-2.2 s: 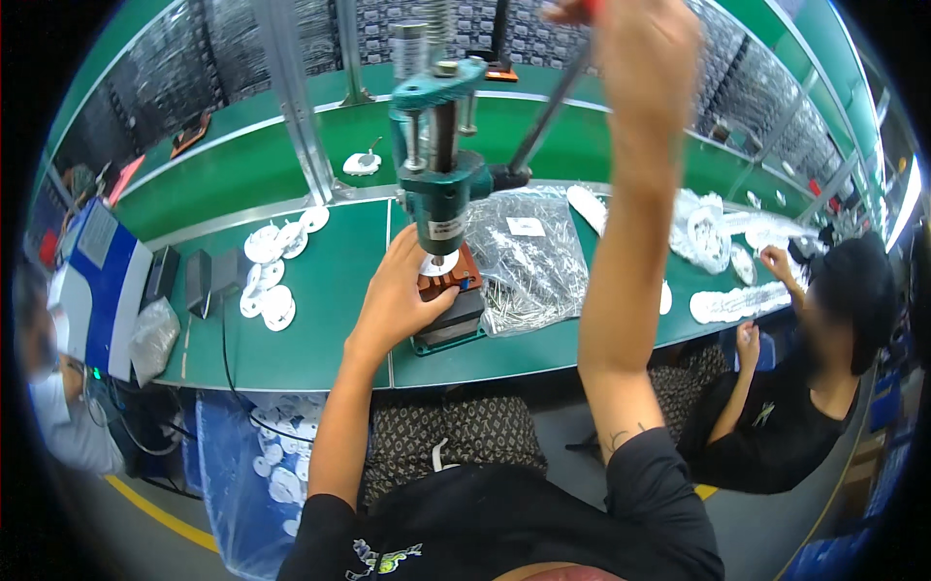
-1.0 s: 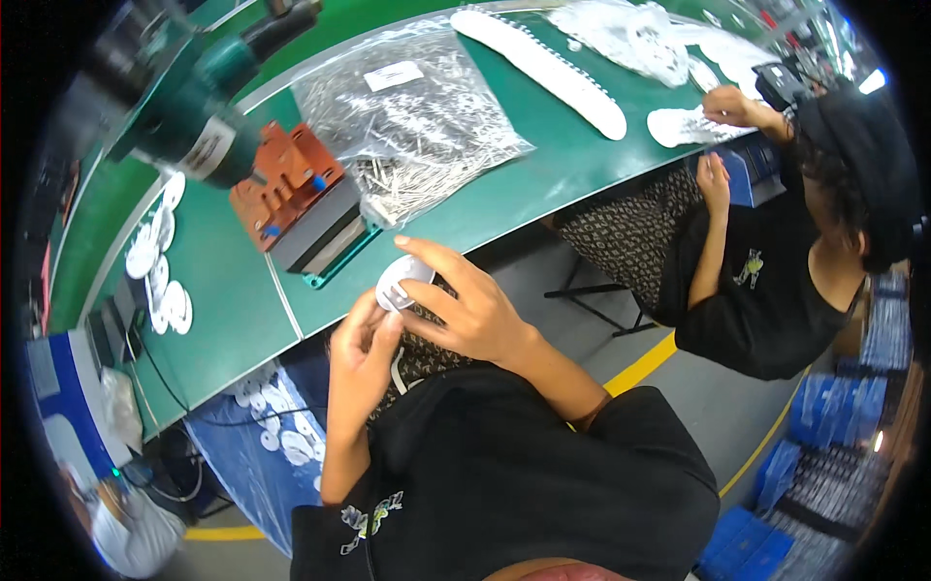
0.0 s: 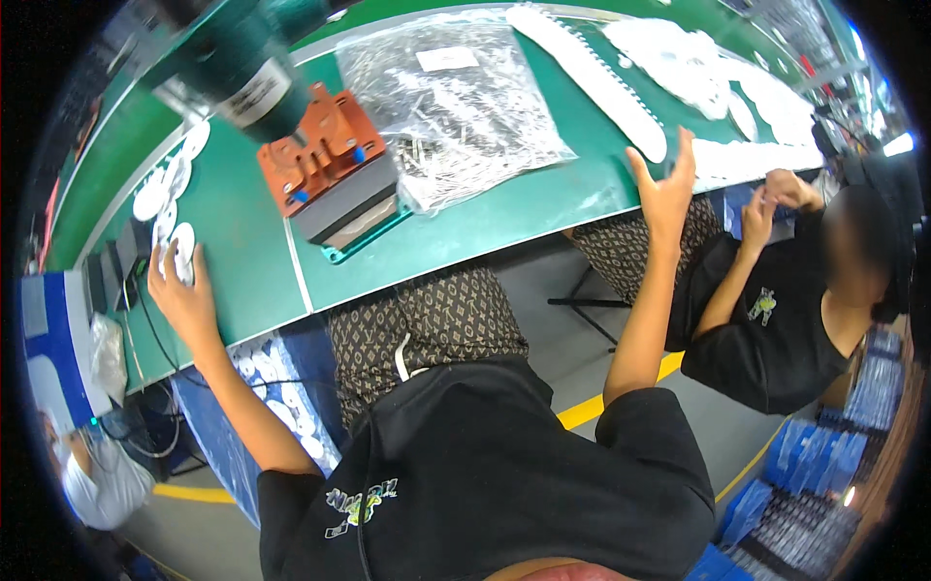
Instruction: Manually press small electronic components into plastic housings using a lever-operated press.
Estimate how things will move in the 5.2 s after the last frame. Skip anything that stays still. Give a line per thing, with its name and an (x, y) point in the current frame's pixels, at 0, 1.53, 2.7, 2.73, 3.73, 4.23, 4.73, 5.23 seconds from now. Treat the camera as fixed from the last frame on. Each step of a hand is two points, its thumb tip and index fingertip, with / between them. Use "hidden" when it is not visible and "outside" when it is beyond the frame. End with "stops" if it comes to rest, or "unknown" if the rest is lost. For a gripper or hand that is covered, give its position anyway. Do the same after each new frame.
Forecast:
white plastic disc: (182, 250) (258, 240) (244, 294) (243, 294) (262, 263) (307, 210) (288, 128) (273, 182)
small metal pin: hidden (463, 157) (343, 262) (343, 262) (316, 259) (360, 210) hidden hidden
left hand: (193, 250)/(171, 240) (292, 258)/(250, 224) (322, 285)/(290, 240) (322, 285)/(290, 240) (311, 277)/(297, 253) (337, 222)/(325, 195) (347, 156)/(313, 129) (369, 167)/(326, 112)
right hand: (630, 150)/(682, 130) (465, 156)/(467, 155) (354, 263)/(351, 250) (353, 264)/(351, 251) (434, 229)/(431, 201) (430, 243)/(422, 231) (412, 218)/(407, 204) unknown

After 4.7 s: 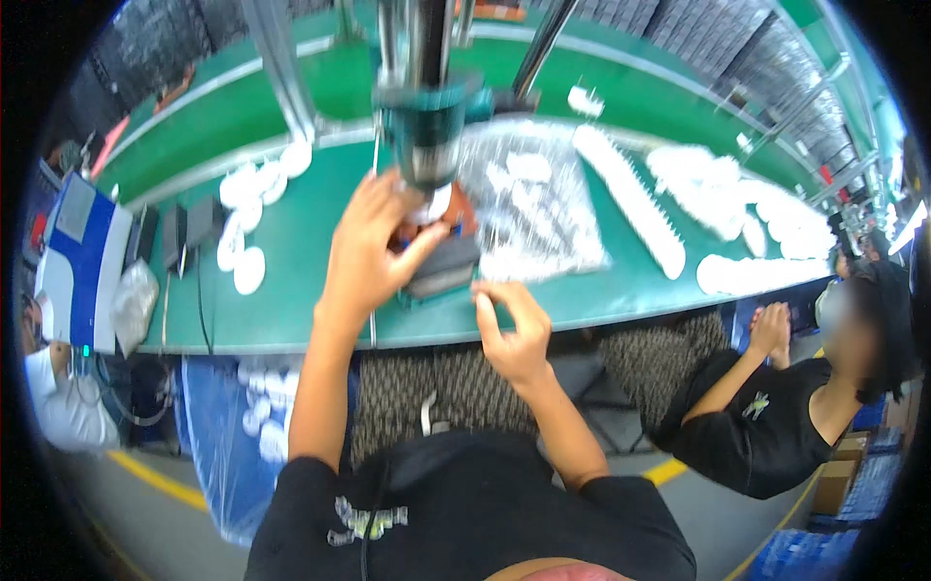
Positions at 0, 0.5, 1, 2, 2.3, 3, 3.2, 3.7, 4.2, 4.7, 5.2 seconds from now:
press lever with red knob: (541, 44) (561, 70) (586, 142) (550, 39) stops
white plastic disc: (429, 203) (424, 226) (409, 216) (679, 283) (677, 272) stops
white plastic disc: (240, 186) (240, 186) (240, 186) (240, 186) (240, 186) (240, 186) (240, 186) (240, 186) (240, 186) (240, 186) (272, 194)
left hand: (441, 237)/(419, 206) (454, 251)/(432, 197) (423, 245)/(392, 184) (445, 364)/(454, 356) (391, 370)/(393, 350) (403, 386)/(383, 207) (311, 319)/(150, 160) (366, 295)/(256, 144) (333, 272)/(246, 147) (285, 233)/(282, 214) (281, 197)/(275, 184)
right hand: (481, 298)/(481, 286) outside (702, 281)/(690, 161) (659, 291)/(675, 276) (656, 277)/(672, 263) (600, 336)/(613, 325) (537, 401)/(546, 392) (497, 358)/(499, 346) (495, 372)/(496, 360) (463, 380)/(489, 352) (512, 357)/(519, 342)

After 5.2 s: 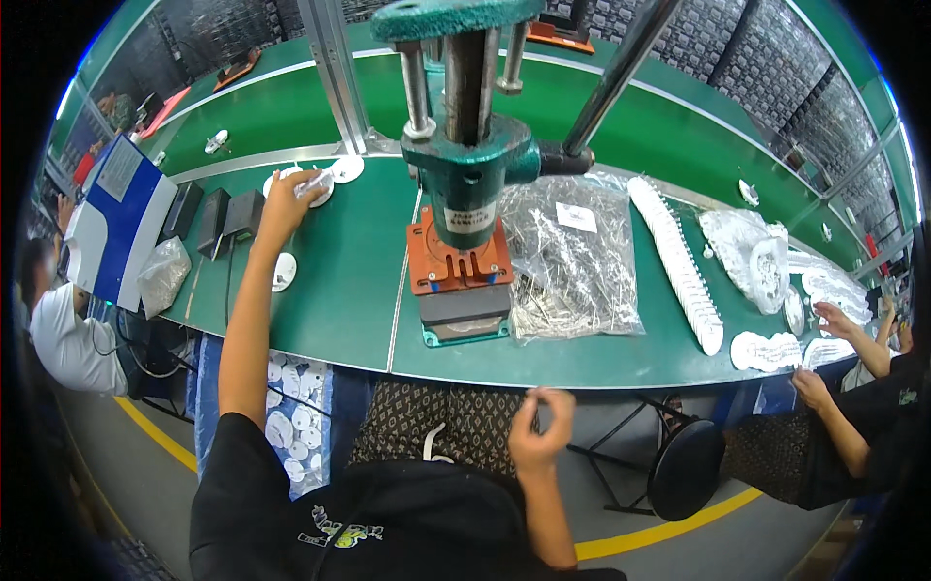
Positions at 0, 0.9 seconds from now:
white plastic disc: (308, 186) (357, 301)
left hand: (317, 191)/(314, 176) (360, 325)/(364, 300)
right hand: (524, 397)/(534, 384) (535, 335)/(543, 330)

